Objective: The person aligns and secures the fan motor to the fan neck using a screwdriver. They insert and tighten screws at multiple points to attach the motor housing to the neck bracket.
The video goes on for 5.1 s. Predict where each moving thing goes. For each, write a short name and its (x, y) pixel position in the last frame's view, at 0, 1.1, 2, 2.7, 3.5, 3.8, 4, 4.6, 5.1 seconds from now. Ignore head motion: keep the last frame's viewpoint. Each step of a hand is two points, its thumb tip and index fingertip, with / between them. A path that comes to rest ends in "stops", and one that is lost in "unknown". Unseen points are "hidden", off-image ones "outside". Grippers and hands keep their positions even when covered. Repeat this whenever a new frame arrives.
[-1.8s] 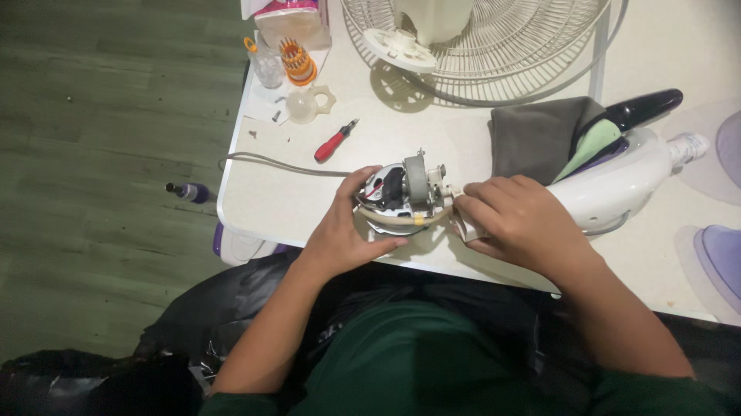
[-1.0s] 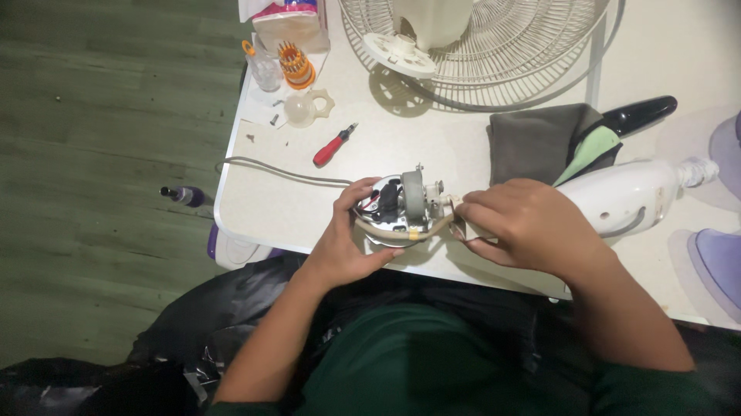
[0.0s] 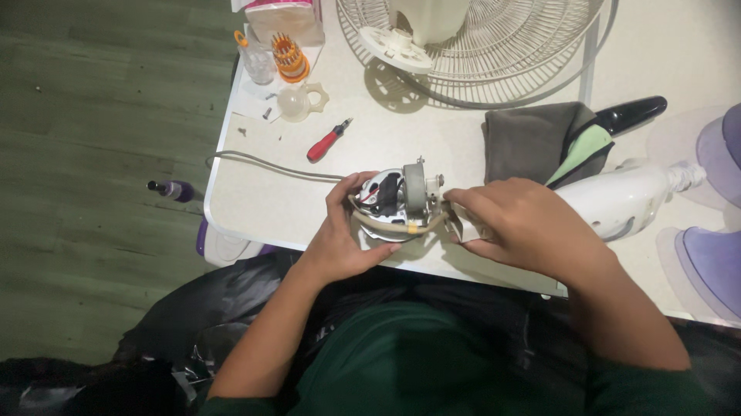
silver fan motor: (391, 203) (393, 219) (393, 220) (391, 223) (377, 216) (395, 207) (397, 206) (387, 201) (384, 205)
white and purple fan neck: (600, 203) (592, 205) (594, 218) (598, 199) (611, 195) (605, 153) (593, 119) (576, 90) (564, 111)
left hand: (396, 250)/(352, 175) (393, 261)/(370, 190) (398, 263)/(374, 187) (398, 269)/(368, 191) (393, 254)/(354, 194) (410, 246)/(369, 189) (408, 238)/(369, 185) (390, 228)/(369, 185) (383, 228)/(360, 184)
right hand: (466, 245)/(450, 195) (464, 250)/(455, 213) (455, 251)/(453, 214) (457, 247)/(434, 195) (436, 226)/(387, 194) (436, 210)/(393, 180) (439, 200)/(396, 180) (428, 183)/(391, 158) (429, 200)/(397, 171)

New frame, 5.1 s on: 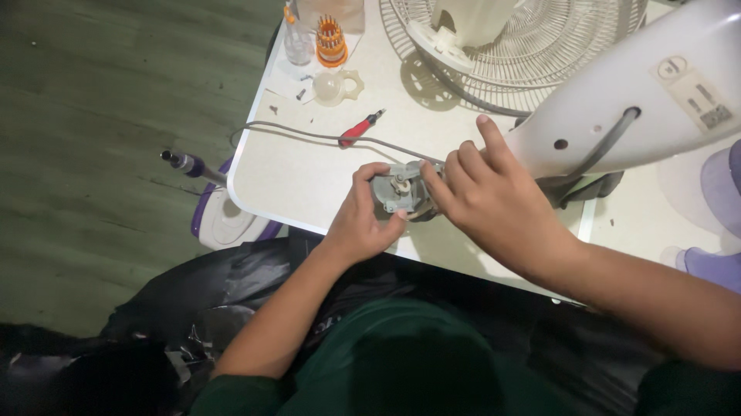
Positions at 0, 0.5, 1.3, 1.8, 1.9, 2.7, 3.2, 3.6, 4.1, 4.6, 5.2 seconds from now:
silver fan motor: (404, 191) (406, 194) (409, 202) (411, 203) (411, 204) (420, 214) (421, 212) (416, 210) (415, 205) stops
white and purple fan neck: (614, 112) (614, 122) (620, 138) (613, 156) (619, 171) (631, 224) (631, 234) (628, 213) (623, 208) (624, 220) (623, 216)
left hand: (401, 213)/(382, 167) (400, 221)/(382, 174) (402, 230)/(380, 184) (406, 235)/(385, 182) (406, 236)/(385, 183) (416, 258)/(398, 211) (418, 253)/(400, 203) (412, 245)/(392, 192) (414, 228)/(397, 197) (409, 221)/(387, 188) (412, 227)/(385, 203)
right hand: (462, 186)/(434, 155) (590, 225)/(674, 162) (675, 187)/(590, 113) (650, 210)/(593, 132) (667, 224)/(600, 134) (699, 302)/(644, 192) (671, 304)/(622, 212) (681, 277)/(593, 195) (661, 272)/(608, 187) (659, 292)/(603, 195) (658, 280)/(605, 195)

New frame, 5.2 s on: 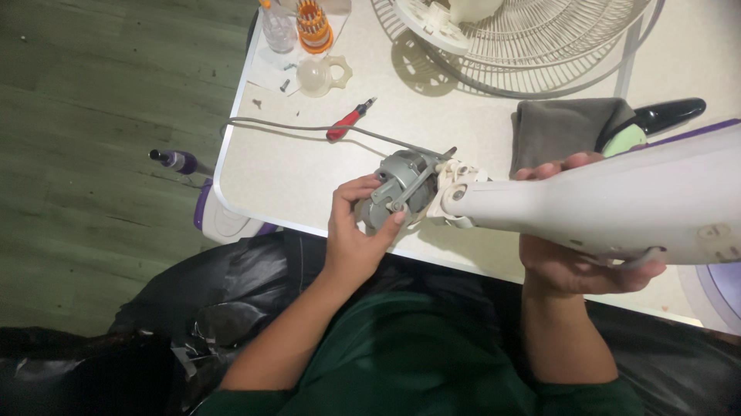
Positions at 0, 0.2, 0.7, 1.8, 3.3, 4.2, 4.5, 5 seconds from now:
white and purple fan neck: (625, 205) (625, 200) (624, 198) (636, 220) (640, 223) (622, 225) (615, 224) (609, 226)
left hand: (401, 215)/(372, 191) (382, 211)/(377, 193) (375, 201)/(379, 198) (397, 216)/(379, 179) (442, 252)/(442, 234) (436, 246)/(439, 236) stops
right hand: (660, 274)/(607, 182) (662, 265)/(619, 180) (668, 268)/(622, 182) (678, 288)/(621, 182) (681, 255)/(644, 198) (640, 245)/(618, 212) (633, 244)/(604, 222) (622, 243)/(596, 228)

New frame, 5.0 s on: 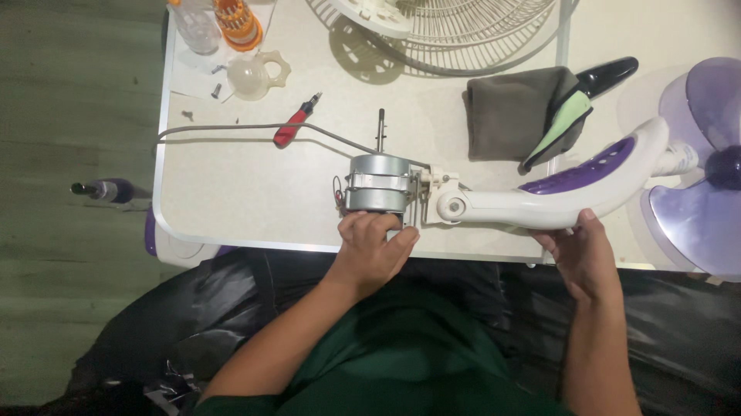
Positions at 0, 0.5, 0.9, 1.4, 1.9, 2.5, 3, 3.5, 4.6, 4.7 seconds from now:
white and purple fan neck: (573, 193) (575, 193) (577, 187) (589, 199) (590, 201) (567, 199) (566, 190) stops
left hand: (411, 240)/(416, 232) (413, 235)/(416, 226) (415, 230)/(414, 217) (417, 237)/(411, 206) (399, 236)/(398, 170) (401, 243)/(392, 173) (410, 243)/(393, 176) (410, 242)/(393, 178) stops
right hand: (587, 208)/(561, 195) (580, 214)/(556, 210) (549, 235)/(612, 199) (469, 221)/(476, 185) (469, 223)/(472, 186) (438, 200)/(446, 161) (421, 185)/(420, 172) stops

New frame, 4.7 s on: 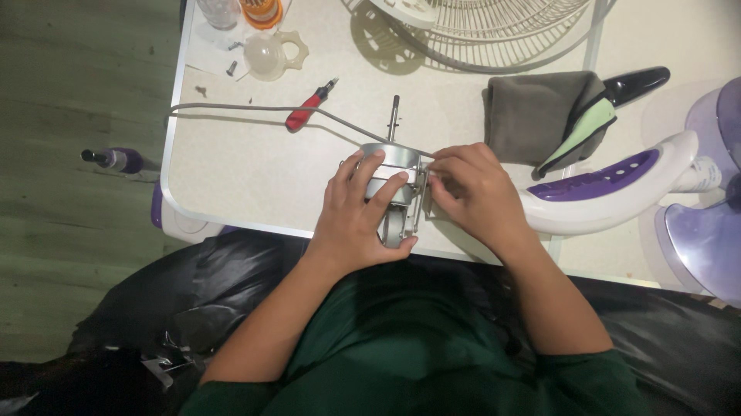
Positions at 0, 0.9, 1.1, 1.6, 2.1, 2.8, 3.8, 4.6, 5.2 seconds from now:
silver fan motor: (389, 176) (384, 176) (383, 177) (383, 188) (386, 200) (393, 194) (387, 167) (380, 179) (383, 184)
white and purple fan neck: (587, 199) (593, 199) (599, 200) (601, 205) (601, 211) (601, 212) (611, 203) (582, 210) (574, 206)
left hand: (410, 237)/(405, 175) (411, 251)/(387, 173) (381, 191)/(329, 136) (397, 211)/(362, 141) (396, 246)/(378, 178) (388, 232)/(381, 173) (389, 215)/(373, 122) (386, 199)/(369, 130) (391, 216)/(361, 150)
right hand: (434, 183)/(435, 172) (440, 199)/(453, 159) (438, 200)/(452, 161) (438, 208)/(451, 165) (447, 213)/(463, 182) (447, 215)/(456, 169) (442, 192)/(453, 146) (434, 183)/(439, 165) (432, 201)/(434, 163)

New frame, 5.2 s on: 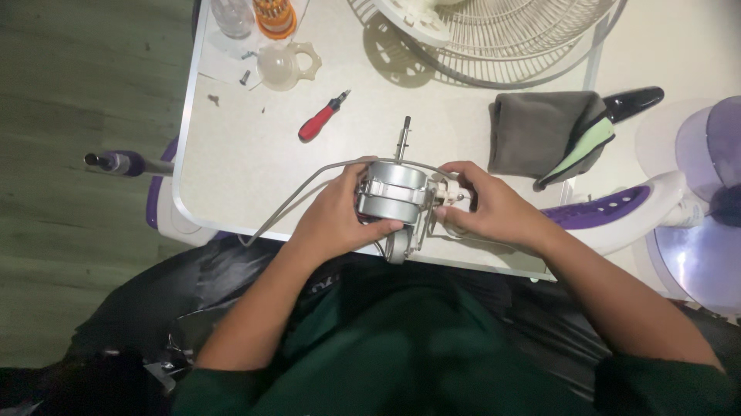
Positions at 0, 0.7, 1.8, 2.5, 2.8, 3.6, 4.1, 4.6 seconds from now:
silver fan motor: (393, 194) (397, 193) (408, 198) (406, 187) (412, 183) (430, 193) stops
white and purple fan neck: (585, 224) (594, 227) (604, 237) (598, 208) (591, 205) (592, 202) (601, 210) (601, 210)
red-handled screwdriver: (322, 118) (322, 118) (322, 118) (322, 118) (322, 118) (322, 110) (396, 179) (420, 195)
left hand: (400, 228)/(371, 160) (404, 224)/(368, 168) (395, 242)/(388, 158) (402, 215)/(377, 143) (390, 212)/(358, 147) (326, 122)/(313, 113) (400, 191)/(390, 171) (425, 208)/(415, 183)
right hand: (441, 213)/(443, 174) (442, 223)/(448, 175) (449, 228)/(447, 181) (447, 194)/(446, 158) (450, 187)/(442, 164) (449, 190)/(445, 144) (468, 206)/(473, 167) (422, 205)/(423, 182)

